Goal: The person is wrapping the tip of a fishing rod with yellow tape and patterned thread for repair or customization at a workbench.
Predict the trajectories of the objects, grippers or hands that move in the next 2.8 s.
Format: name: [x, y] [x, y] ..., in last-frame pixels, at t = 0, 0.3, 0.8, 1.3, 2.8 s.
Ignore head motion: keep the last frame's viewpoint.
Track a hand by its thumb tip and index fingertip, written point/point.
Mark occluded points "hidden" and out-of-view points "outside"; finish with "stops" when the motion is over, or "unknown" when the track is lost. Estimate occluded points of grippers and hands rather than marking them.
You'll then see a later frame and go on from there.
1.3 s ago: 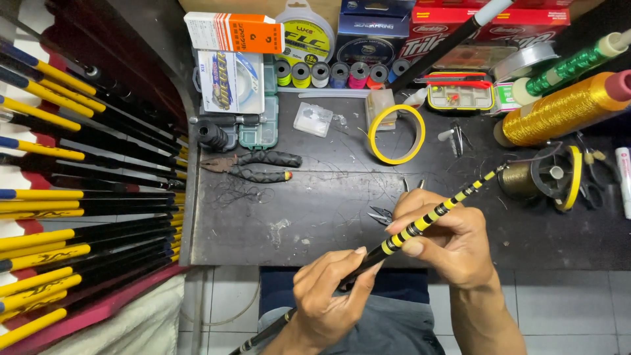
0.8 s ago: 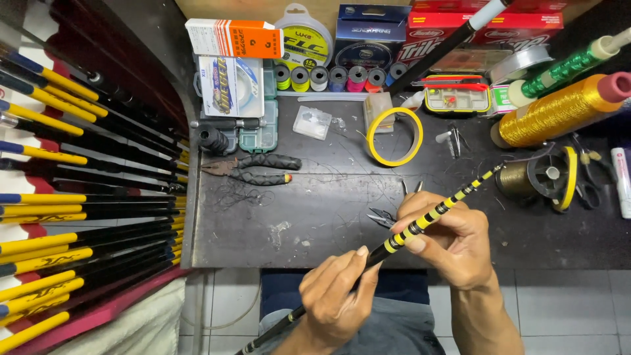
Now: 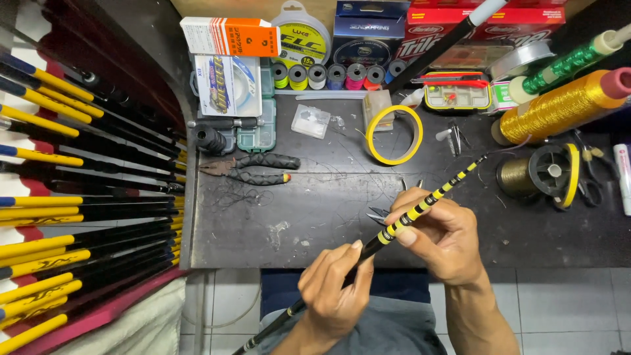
black fishing rod with yellow-banded tip: [378, 243] [365, 233] [360, 220] [400, 161] [322, 264]
left hand: [366, 248]/[358, 247] [357, 250]/[335, 241] [262, 278]/[283, 257] [286, 310]/[283, 300] [305, 285]/[320, 270]
right hand: [399, 231]/[388, 220] [380, 254]/[368, 218] [347, 236]/[349, 230] [377, 191]/[379, 178] [337, 255]/[328, 248]

